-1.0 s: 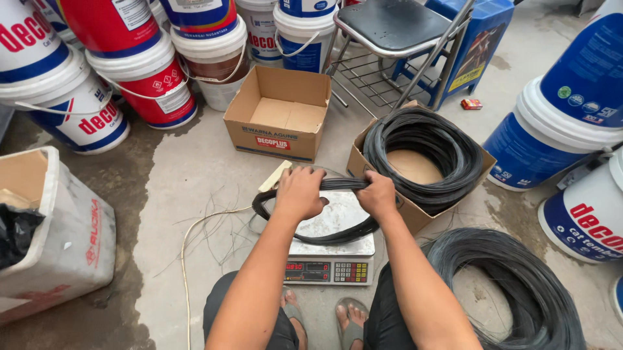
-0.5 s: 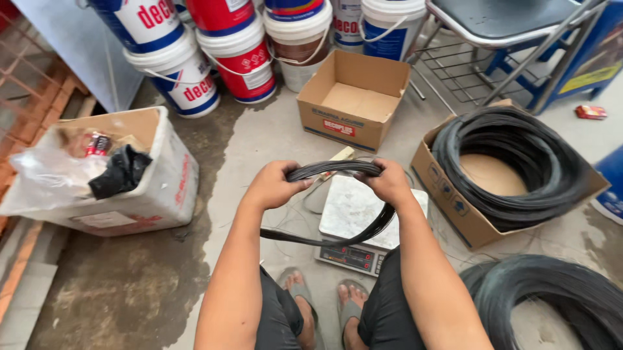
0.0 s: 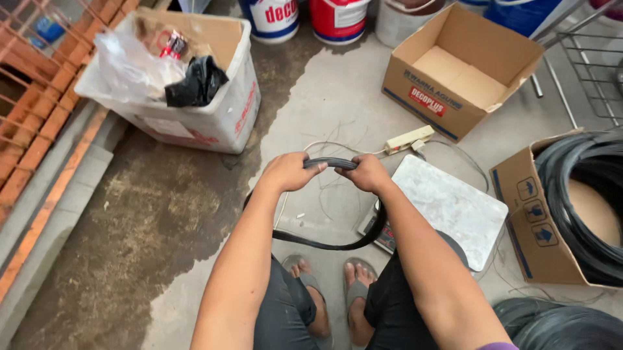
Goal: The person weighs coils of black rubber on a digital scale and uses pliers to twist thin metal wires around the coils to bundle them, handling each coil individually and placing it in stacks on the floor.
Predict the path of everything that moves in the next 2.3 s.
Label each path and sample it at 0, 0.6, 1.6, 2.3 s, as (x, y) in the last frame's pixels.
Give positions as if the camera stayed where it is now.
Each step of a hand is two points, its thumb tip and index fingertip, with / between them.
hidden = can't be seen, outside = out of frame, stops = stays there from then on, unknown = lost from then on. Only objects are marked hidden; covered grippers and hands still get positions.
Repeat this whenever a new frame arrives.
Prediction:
small black coil: (315, 204) (302, 220) (293, 210) (303, 217)
thin metal tie wire: hidden hidden (357, 178) (355, 144)
left hand: (323, 167)/(307, 172) (307, 166)/(297, 173) (300, 170)/(291, 177) (310, 181)/(296, 191)
right hand: (337, 173)/(349, 175) (332, 178)/(336, 173) (355, 186)/(372, 187) (352, 150)/(354, 149)

